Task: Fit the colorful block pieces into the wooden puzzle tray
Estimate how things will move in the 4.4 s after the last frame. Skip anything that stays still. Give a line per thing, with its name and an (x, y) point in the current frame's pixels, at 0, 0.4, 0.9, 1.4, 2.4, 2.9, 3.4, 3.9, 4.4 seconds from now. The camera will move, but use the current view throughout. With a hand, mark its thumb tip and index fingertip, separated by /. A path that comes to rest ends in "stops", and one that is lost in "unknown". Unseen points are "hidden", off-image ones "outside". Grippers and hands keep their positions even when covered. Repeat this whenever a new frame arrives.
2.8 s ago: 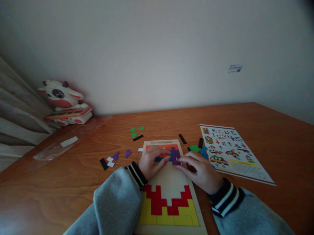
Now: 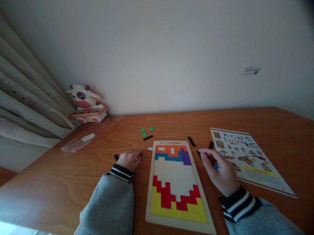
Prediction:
purple block piece: hidden (172, 167) (182, 176) (196, 163) (188, 168) stops
purple block piece: hidden hidden hidden hidden hidden hidden (187, 182) (194, 169) (199, 174)
left hand: (138, 155)/(143, 153) (171, 169)/(173, 165) (182, 180)/(183, 176) (175, 176)/(179, 177) (179, 176)/(177, 171) (181, 179)/(181, 176) (186, 188)/(185, 183) (181, 178)/(185, 174) (180, 179)/(184, 179)
right hand: (203, 156)/(201, 152) (188, 175)/(184, 168) (188, 178)/(186, 178) (198, 166)/(196, 161) (190, 169)/(187, 168) (191, 166)/(190, 162) (190, 187)/(185, 181) (199, 173)/(193, 169) (203, 177)/(196, 169)

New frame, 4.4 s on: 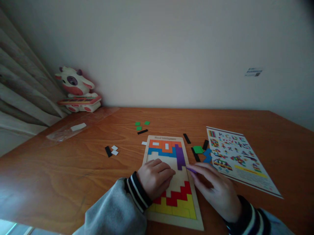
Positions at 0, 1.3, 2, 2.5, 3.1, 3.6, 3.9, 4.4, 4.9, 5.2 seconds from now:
purple block piece: (191, 170) (183, 171) stops
blue block piece: (208, 153) (208, 153) (208, 155) (206, 158) (203, 161) (204, 163) (203, 163) (205, 160) (202, 164) (202, 165)
blue block piece: (207, 161) (207, 161) (207, 161) (207, 161) (208, 167) (209, 168) (208, 168) hidden hidden hidden
left hand: (171, 175)/(176, 175) (170, 174)/(172, 175) (149, 159)/(153, 156) (146, 160)/(151, 157) (148, 161)/(152, 160) stops
right hand: (195, 174)/(189, 166) (192, 176)/(184, 167) (206, 163)/(211, 152) (206, 166)/(204, 155) (204, 168)/(203, 156) (205, 169)/(202, 157) (204, 170)/(199, 159) (194, 182)/(183, 168) (204, 170)/(200, 159) (201, 169)/(198, 163)

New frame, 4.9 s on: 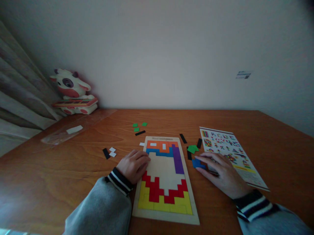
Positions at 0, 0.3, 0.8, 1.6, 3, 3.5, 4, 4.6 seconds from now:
blue block piece: (198, 163) (197, 164) (191, 157) (172, 170) (166, 164) (169, 164) (171, 160) (172, 160)
right hand: (200, 169)/(196, 158) (197, 168)/(194, 162) (196, 161)/(192, 156) (180, 170)/(170, 165) (170, 157)/(171, 165) (172, 180)/(164, 175) (179, 169)/(173, 162) (201, 162)/(199, 158)

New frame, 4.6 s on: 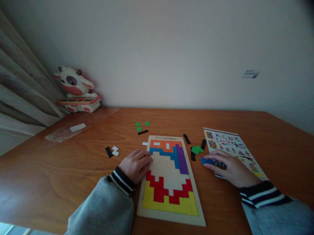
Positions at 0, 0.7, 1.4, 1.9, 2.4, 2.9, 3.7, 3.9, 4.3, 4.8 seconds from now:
blue block piece: (207, 161) (182, 172) (180, 175) stops
left hand: (149, 163)/(153, 161) (149, 162)/(153, 162) (149, 163)/(153, 162) (150, 162)/(153, 162) (149, 162)/(153, 162) (148, 159)/(153, 157) (149, 161)/(155, 160) (150, 163)/(157, 161) (119, 153)/(117, 148) (143, 144)/(136, 133)
right hand: (206, 164)/(203, 159) (187, 174)/(180, 173) (185, 181)/(178, 177) (183, 179)/(178, 166) (188, 176)/(180, 169) (201, 155)/(201, 145) (198, 156)/(195, 149) (197, 158)/(196, 150) stops

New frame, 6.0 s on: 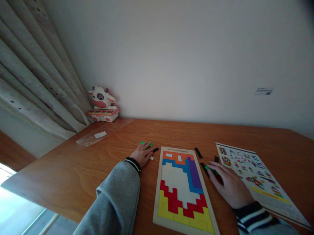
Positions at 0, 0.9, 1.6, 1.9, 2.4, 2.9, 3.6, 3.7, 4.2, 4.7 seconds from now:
green square piece: (208, 168) (211, 169) (214, 170) (212, 172) (213, 179) (211, 176) (209, 173) (209, 172) (199, 170) (204, 176)
green square piece: (143, 143) (144, 150) stops
green square piece: (151, 145) (150, 153) (150, 154) (150, 155) stops
black bar piece: (156, 150) (155, 158) stops
left hand: (152, 153)/(155, 148) (150, 157)/(151, 157) (154, 164)/(153, 155) (151, 160)/(151, 154) (149, 160)/(151, 155) (146, 165)/(150, 160) (147, 169)/(149, 167) stops
right hand: (210, 173)/(208, 167) (212, 172)/(208, 165) (215, 175)/(212, 167) (214, 176)/(210, 169) (217, 187)/(214, 176) (216, 186)/(212, 174) (213, 183)/(211, 171) (212, 182)/(211, 170) (204, 177)/(201, 167) (213, 177)/(209, 168)

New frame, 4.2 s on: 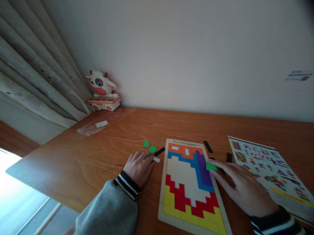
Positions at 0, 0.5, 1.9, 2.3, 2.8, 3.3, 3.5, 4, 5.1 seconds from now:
green square piece: (211, 166) (217, 174) (217, 174) (217, 174) (217, 174) (217, 174) (217, 174) (217, 174) (221, 171)
black bar piece: (216, 163) (216, 163) (221, 162) (211, 160) (171, 165) stops
black bar piece: (159, 151) (159, 151) (155, 144) stops
left hand: (153, 162)/(155, 158) (153, 162)/(156, 160) (154, 153)/(159, 147) (157, 158)/(164, 153) (162, 165)/(170, 159) (164, 170)/(172, 166) (164, 170)/(172, 165) (162, 170)/(170, 164) (160, 167)/(166, 160)
right hand: (216, 174)/(211, 163) (225, 174)/(221, 164) (221, 169)/(217, 160) (212, 168)/(210, 155) (170, 175)/(167, 162) (189, 160)/(184, 157) (208, 158)/(203, 155) (218, 164)/(217, 157) (222, 176)/(218, 167)

